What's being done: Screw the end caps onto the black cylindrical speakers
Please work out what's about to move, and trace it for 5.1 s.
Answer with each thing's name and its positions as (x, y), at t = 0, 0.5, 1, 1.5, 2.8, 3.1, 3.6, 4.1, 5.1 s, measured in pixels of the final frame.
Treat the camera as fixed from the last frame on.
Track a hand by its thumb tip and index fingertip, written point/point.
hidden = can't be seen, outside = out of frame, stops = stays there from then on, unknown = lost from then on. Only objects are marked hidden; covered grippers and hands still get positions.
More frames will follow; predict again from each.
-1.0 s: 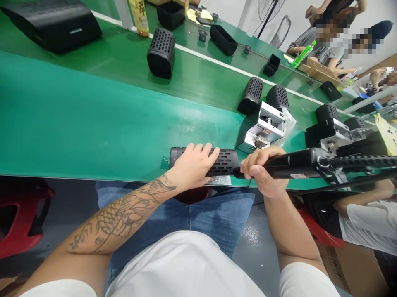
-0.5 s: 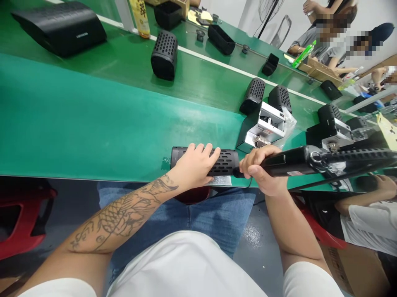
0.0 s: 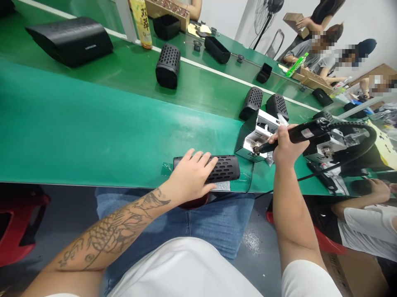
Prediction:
black electric screwdriver: (299, 134) (297, 174) (259, 171) (252, 170) (263, 193) (235, 180) (223, 182) (213, 180) (300, 140)
black perforated speaker: (207, 168) (205, 171) (203, 171) (203, 171) (205, 175) (200, 176) (197, 177) (196, 176) (227, 88)
left hand: (212, 183)/(215, 159) (190, 187)/(182, 152) (192, 185)/(183, 151) (191, 185)/(184, 152) (197, 192)/(192, 160) (197, 191)/(192, 161) (199, 192)/(194, 161) (198, 192)/(195, 160) (228, 106)/(216, 90)
right hand: (281, 122)/(282, 130) (265, 171)/(267, 171) (215, 175)/(230, 174) (203, 186)/(222, 179) (211, 200)/(228, 190) (188, 188)/(201, 178) (171, 196)/(191, 186) (159, 213)/(184, 192) (281, 130)/(284, 138)

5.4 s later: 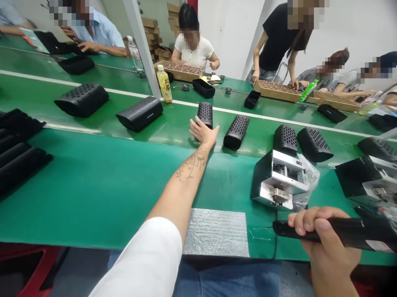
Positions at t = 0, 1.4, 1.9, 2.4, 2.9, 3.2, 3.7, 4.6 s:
black electric screwdriver: (347, 233) outside outside (368, 223) (364, 237) hidden outside (342, 206)
black perforated speaker: (205, 116) (219, 237) (218, 238) (217, 234) (218, 236) (219, 238) (218, 238) (219, 234)
left hand: (218, 130)/(200, 119) (187, 261)/(198, 215) (190, 265)/(195, 214) (191, 258)/(194, 214) (192, 260)/(195, 216) (194, 261)/(197, 217) (195, 264)/(199, 217) (197, 258)/(197, 214)
right hand: (313, 218)/(316, 220) outside outside (332, 204)/(336, 203) (331, 216)/(333, 217) unknown

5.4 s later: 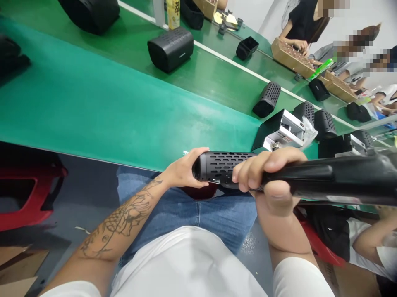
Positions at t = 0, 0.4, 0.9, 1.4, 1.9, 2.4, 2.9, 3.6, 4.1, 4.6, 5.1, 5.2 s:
black electric screwdriver: (316, 178) (272, 170) (259, 171) (344, 140) (334, 143) (365, 187) (329, 177) (321, 170) (332, 142) (346, 177) (300, 168) (297, 165)
left hand: (207, 184)/(209, 150) (209, 185)/(212, 151) (210, 184)/(211, 150) (212, 198)/(202, 177) (221, 188)/(242, 175) (228, 174)/(237, 149) (230, 174)/(237, 149) (232, 175)/(237, 148) (211, 169)/(209, 135) (207, 177)/(205, 140) (210, 178)/(207, 141) (211, 178)/(208, 142)
right hand: (272, 191)/(270, 178) (221, 177)/(238, 170) (207, 190)/(226, 177) (315, 123)/(309, 132) (323, 127)/(315, 135) (325, 179)/(318, 180) (289, 170)/(294, 175) (289, 166)/(291, 166) (318, 125)/(313, 136) (332, 182)/(303, 171) (264, 170)/(269, 168) (261, 170)/(268, 170)

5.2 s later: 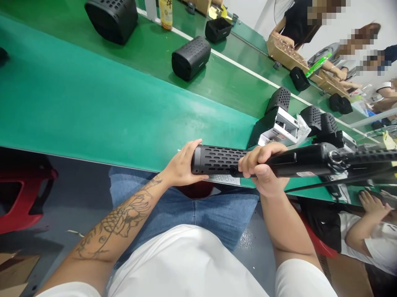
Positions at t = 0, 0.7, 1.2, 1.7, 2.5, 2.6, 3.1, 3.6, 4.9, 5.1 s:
black electric screwdriver: (290, 163) (339, 141) (327, 140) (296, 173) (256, 161) (253, 161) (333, 130) (322, 139) (384, 210) (386, 216)
black perforated speaker: (221, 161) (224, 161) (224, 161) (222, 162) (219, 161) (218, 162) (221, 143) (232, 80) (260, 88) (260, 88)
black perforated speaker: (191, 59) (191, 59) (191, 59) (191, 59) (191, 59) (191, 59) (191, 59) (191, 59) (233, 160) (237, 165)
left hand: (207, 177)/(203, 140) (206, 177)/(203, 141) (207, 178)/(204, 141) (209, 178)/(205, 141) (213, 179)/(208, 142) (212, 178)/(208, 142) (202, 157)/(200, 127) (233, 98)/(219, 78) (202, 173)/(197, 148) (208, 151)/(200, 160)
right hand: (254, 169)/(262, 167) (315, 128)/(306, 135) (316, 125)/(313, 134) (253, 186)/(253, 168) (205, 176)/(225, 167) (202, 177)/(222, 167) (315, 110)/(310, 122) (306, 127)/(303, 136) outside/(368, 215) outside/(391, 227)

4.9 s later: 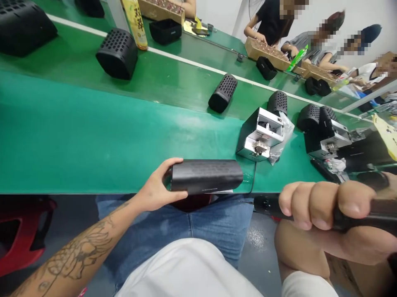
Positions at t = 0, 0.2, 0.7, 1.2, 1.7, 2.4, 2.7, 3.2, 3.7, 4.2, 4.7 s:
black electric screwdriver: (354, 216) (359, 221) (360, 212) (299, 173) (286, 172) (322, 143) (300, 132) (318, 188) (272, 186) (261, 183) (312, 137)
left hand: (188, 187)/(182, 161) (189, 165)/(187, 173) (184, 174)/(186, 155) (185, 174)/(185, 155) (186, 173)/(186, 156) (193, 181)/(188, 159) (193, 191)/(188, 161) stops
right hand: (383, 241)/(342, 221) outside/(368, 231) (345, 210)/(324, 200) (267, 167)/(271, 172) (250, 174)/(262, 174) (307, 133)/(300, 136) (285, 121)/(288, 128) (298, 187)/(289, 176) (234, 187)/(245, 185) (216, 193)/(233, 188) (291, 121)/(290, 130)

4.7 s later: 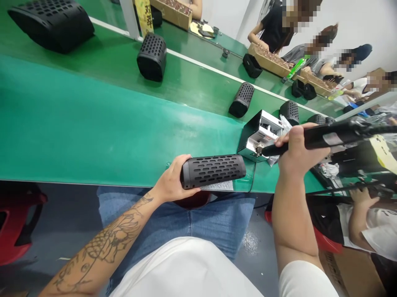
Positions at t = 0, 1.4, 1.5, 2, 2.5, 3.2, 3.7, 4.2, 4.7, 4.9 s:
black electric screwdriver: (313, 139) (234, 185) (232, 184) (219, 182) (307, 132) (333, 177) (298, 165) (294, 165) (316, 136) (302, 134)
left hand: (197, 187)/(191, 157) (203, 190)/(197, 155) (203, 189)/(197, 155) (203, 185)/(193, 156) (212, 228)/(230, 218) (205, 180)/(212, 152) stops
right hand: (295, 124)/(292, 132) (186, 204)/(205, 187) (184, 206)/(205, 187) (180, 213)/(199, 187) (298, 118)/(293, 128) (310, 173)/(300, 170) (268, 161)/(271, 166) (262, 167)/(268, 169) (297, 125)/(295, 131) (290, 121)/(288, 129)

